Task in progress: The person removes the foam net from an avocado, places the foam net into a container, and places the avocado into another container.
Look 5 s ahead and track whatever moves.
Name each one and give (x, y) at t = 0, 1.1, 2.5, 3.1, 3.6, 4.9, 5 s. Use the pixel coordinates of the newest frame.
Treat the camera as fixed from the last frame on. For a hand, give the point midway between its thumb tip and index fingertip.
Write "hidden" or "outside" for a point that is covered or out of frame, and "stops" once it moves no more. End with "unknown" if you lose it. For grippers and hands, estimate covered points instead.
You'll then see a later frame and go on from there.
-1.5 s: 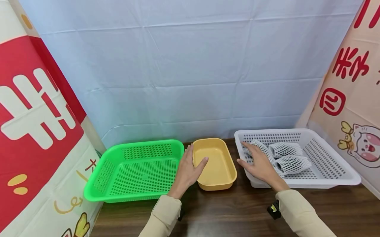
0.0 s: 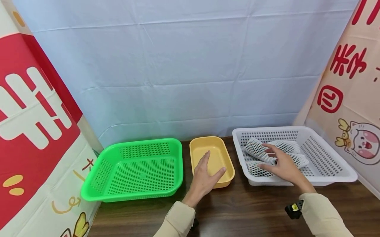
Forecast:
left hand: (221, 159) (238, 170) (255, 173) (257, 170) (258, 166) stops
right hand: (264, 154) (273, 161) (269, 165) (267, 167) (264, 168) stops

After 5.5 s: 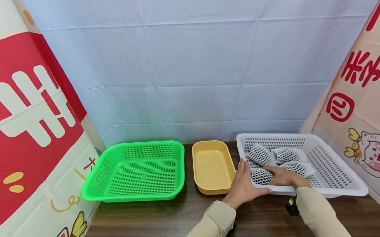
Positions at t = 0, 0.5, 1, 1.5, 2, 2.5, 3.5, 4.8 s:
dark green avocado: (261, 176) (260, 176) (260, 176) (260, 175) (260, 174) (262, 173) (268, 168) (260, 171)
white foam net: (261, 176) (261, 176) (261, 176) (260, 175) (261, 174) (263, 174) (270, 168) (262, 171)
left hand: (262, 173) (262, 174) (262, 173) (262, 173) (261, 172) (258, 171) (249, 169) (242, 166)
right hand: (268, 177) (267, 177) (267, 177) (267, 174) (269, 173) (270, 172) (277, 165) (267, 169)

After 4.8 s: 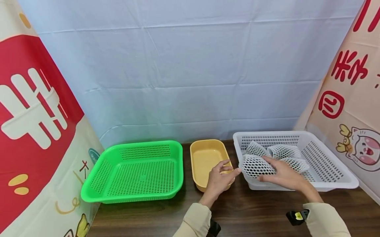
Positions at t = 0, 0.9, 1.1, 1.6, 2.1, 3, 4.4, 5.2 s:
dark green avocado: (256, 167) (245, 175) (244, 177) (239, 178) (233, 178) (231, 180) (215, 200) (211, 213)
white foam net: (258, 167) (247, 175) (246, 177) (241, 178) (237, 178) (234, 180) (219, 200) (215, 212)
left hand: (239, 164) (238, 164) (240, 167) (238, 170) (231, 171) (227, 173) (212, 196) (209, 208)
right hand: (263, 166) (250, 174) (248, 176) (244, 176) (244, 173) (244, 177) (228, 198) (223, 208)

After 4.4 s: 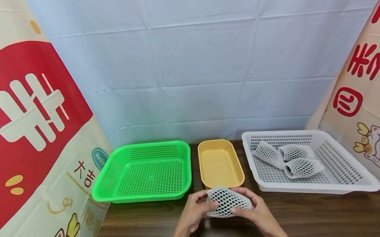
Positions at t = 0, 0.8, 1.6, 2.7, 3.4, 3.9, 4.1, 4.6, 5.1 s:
dark green avocado: (224, 202) (220, 214) (219, 218) stops
white foam net: (229, 202) (224, 214) (223, 218) (222, 219) (223, 218) (223, 218) (225, 218) (231, 221) (232, 218)
left hand: (221, 197) (218, 209) (217, 211) (209, 215) (218, 216) (214, 218) (214, 216) (219, 217) (218, 214)
right hand: (237, 199) (232, 210) (231, 213) (231, 213) (231, 213) (237, 212) (240, 213) (245, 210) unknown

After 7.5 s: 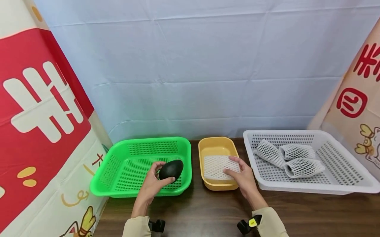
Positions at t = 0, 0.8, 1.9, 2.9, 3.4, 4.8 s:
dark green avocado: (171, 170) (173, 173) (175, 180) stops
white foam net: (221, 168) (215, 173) (213, 174) (213, 174) (218, 175) (218, 175)
left hand: (174, 170) (180, 172) (180, 180) (181, 177) (180, 172) (202, 159)
right hand: (231, 163) (223, 169) (218, 176) (219, 175) (219, 167) (229, 149)

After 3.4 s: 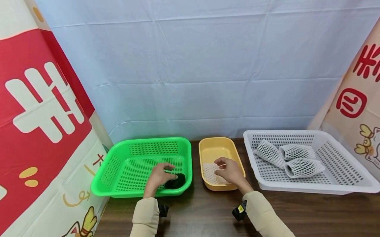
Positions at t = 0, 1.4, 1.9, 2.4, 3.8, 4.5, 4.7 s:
left hand: (181, 172) (202, 159) (220, 166) (230, 170) (258, 179) (264, 179) (265, 178)
right hand: (219, 167) (229, 149) (246, 141) (259, 141) (289, 141) (299, 147) (303, 150)

